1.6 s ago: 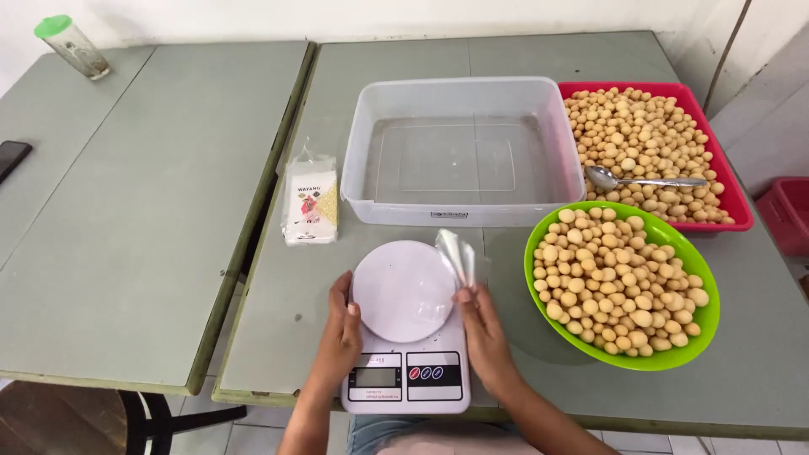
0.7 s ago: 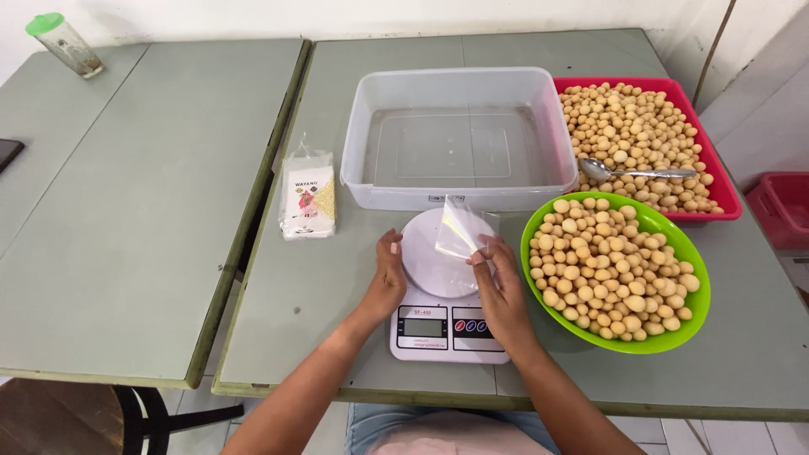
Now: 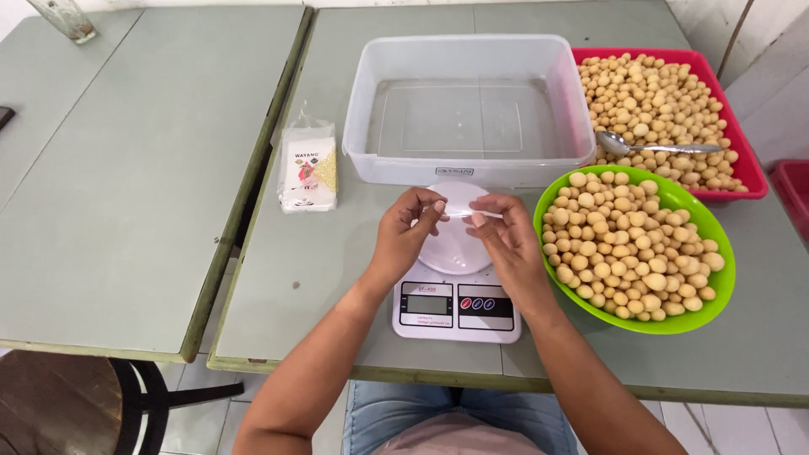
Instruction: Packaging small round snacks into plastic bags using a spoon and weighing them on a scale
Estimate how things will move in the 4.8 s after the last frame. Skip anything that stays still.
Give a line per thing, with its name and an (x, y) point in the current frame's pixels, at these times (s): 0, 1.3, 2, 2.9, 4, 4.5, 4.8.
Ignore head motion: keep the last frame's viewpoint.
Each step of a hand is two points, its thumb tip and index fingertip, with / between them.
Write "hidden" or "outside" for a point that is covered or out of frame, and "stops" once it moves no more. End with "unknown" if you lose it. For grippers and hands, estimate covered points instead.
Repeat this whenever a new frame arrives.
small clear plastic bag: (459, 212) (448, 244) (456, 204) (472, 210) (459, 196) (446, 189) (458, 204)
left hand: (442, 205)/(446, 203) (455, 211)/(454, 217) (457, 208)/(436, 193) (457, 221)/(453, 210) (438, 198)/(440, 201) (431, 195)/(421, 180) (474, 241)/(451, 162)
right hand: (478, 216)/(479, 202) (478, 206)/(473, 194) (473, 208)/(487, 218) (490, 192)/(489, 204) (481, 198)/(476, 191) (502, 191)/(477, 175) (493, 195)/(470, 179)

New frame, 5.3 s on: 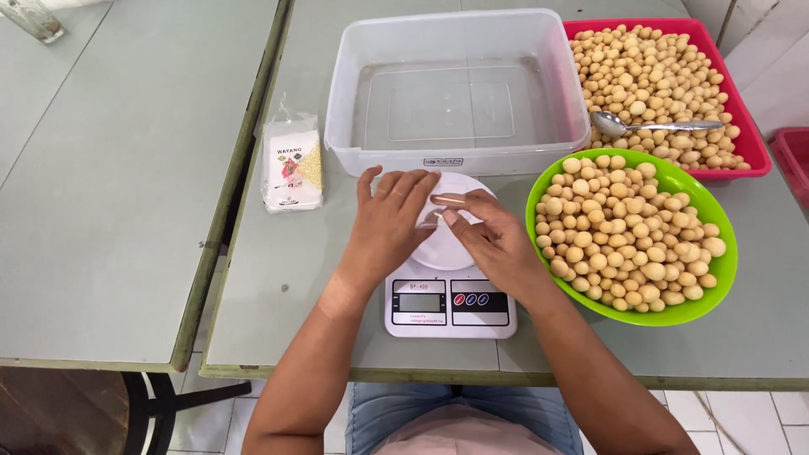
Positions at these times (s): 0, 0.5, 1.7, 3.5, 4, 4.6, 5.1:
small clear plastic bag: (440, 209) (444, 214) (437, 218) (447, 217) (465, 234) (473, 235) (472, 235)
metal spoon: (642, 125) (642, 125) (642, 125) (695, 110) (718, 174) (748, 258) (708, 234)
left hand: (434, 216)/(438, 174) (446, 234)/(450, 183) (439, 237)/(442, 178) (450, 237)/(447, 190) (469, 258)/(470, 202) (479, 266)/(473, 209) (476, 265)/(472, 210)
right hand: (448, 215)/(434, 198) (437, 231)/(426, 197) (479, 253)/(469, 214) (794, 95)/(777, 96) unknown

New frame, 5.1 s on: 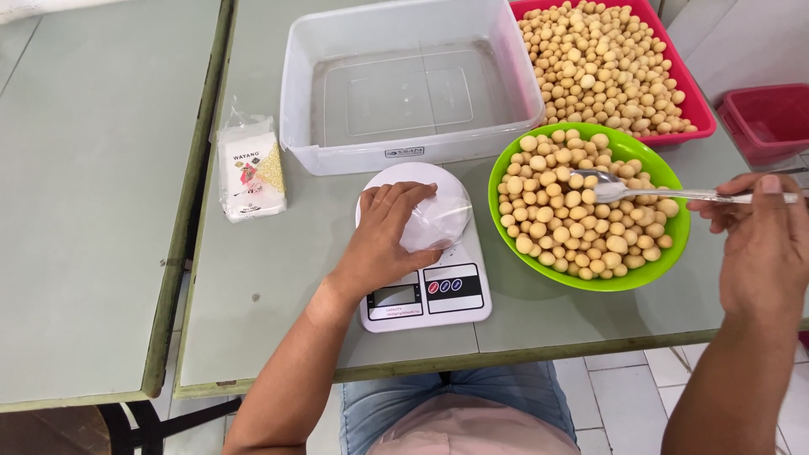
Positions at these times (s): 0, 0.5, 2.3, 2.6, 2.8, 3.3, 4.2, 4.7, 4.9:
small clear plastic bag: (436, 217) (431, 214) (429, 214) (428, 213) (428, 212) (427, 211) (418, 219) (417, 208) (419, 209)
metal spoon: (657, 192) (646, 183) hidden (691, 191) (687, 189) (683, 177) (466, 201) (533, 185) (583, 178)
left hand: (444, 248)/(434, 193) (444, 245)/(431, 187) (443, 234)/(425, 186) (442, 234)/(425, 185) (442, 233)/(424, 184) (442, 232)/(422, 183) (441, 230)/(425, 184) (435, 223)/(417, 182) (435, 226)/(416, 181)
right hand: (769, 178)/(736, 189) (789, 166)/(751, 175) unknown

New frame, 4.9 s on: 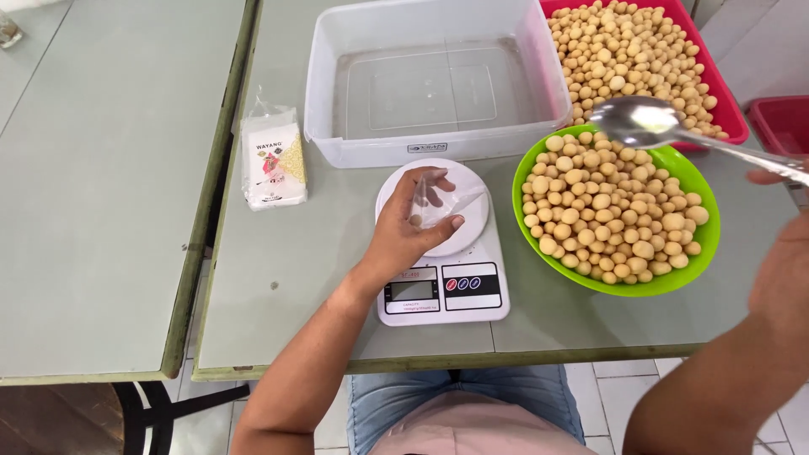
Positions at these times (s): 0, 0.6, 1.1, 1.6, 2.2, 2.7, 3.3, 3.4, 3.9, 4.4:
small clear plastic bag: (444, 203) (444, 203) (447, 203) (447, 203) (449, 210) (451, 219) (441, 203) stops
metal spoon: (621, 178) (722, 168) (700, 183) (690, 179) (582, 182) (509, 193) (699, 131) (697, 132) (687, 151) (686, 162)

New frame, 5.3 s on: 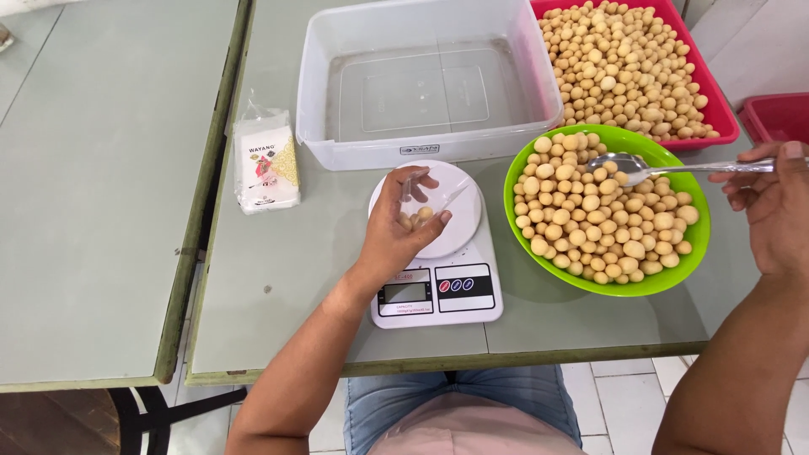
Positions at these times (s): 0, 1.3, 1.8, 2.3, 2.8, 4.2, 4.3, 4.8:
small clear plastic bag: (427, 205) (427, 204) (427, 205) (427, 205) (438, 208) (405, 200) stops
metal spoon: (674, 169) (678, 168) (672, 173) (681, 166) (621, 158) (642, 177) (638, 180) (615, 203)
left hand: (445, 214)/(429, 174) (445, 214)/(428, 173) (444, 213)/(428, 174) (445, 215)/(429, 175) (454, 224)/(439, 178) (422, 197)/(415, 166) stops
right hand: (787, 142)/(744, 160) (797, 139)/(753, 156) (778, 134)/(740, 155) (801, 142)/(758, 155) (761, 110)/(722, 128) (670, 219)/(659, 200) (642, 244)/(633, 214) (611, 283)/(613, 229)

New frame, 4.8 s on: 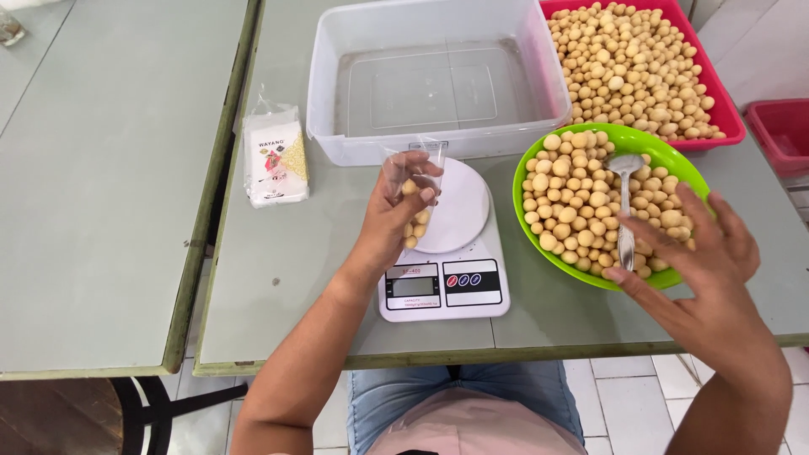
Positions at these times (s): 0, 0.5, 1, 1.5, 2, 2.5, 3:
small clear plastic bag: (416, 193) (410, 219) (451, 179) (461, 172) (460, 177) (430, 167) (411, 152)
left hand: (428, 190)/(425, 160) (388, 193)/(459, 181) (452, 219)/(445, 179) (444, 199)/(441, 155) (452, 206)/(447, 151) (437, 182)/(448, 160) (418, 167)/(429, 157)
right hand: (620, 279)/(623, 225) (419, 265)/(427, 209) (443, 218)/(456, 203) (472, 200)/(467, 196) (456, 215)/(461, 193) (452, 218)/(468, 191) (473, 306)/(455, 289)

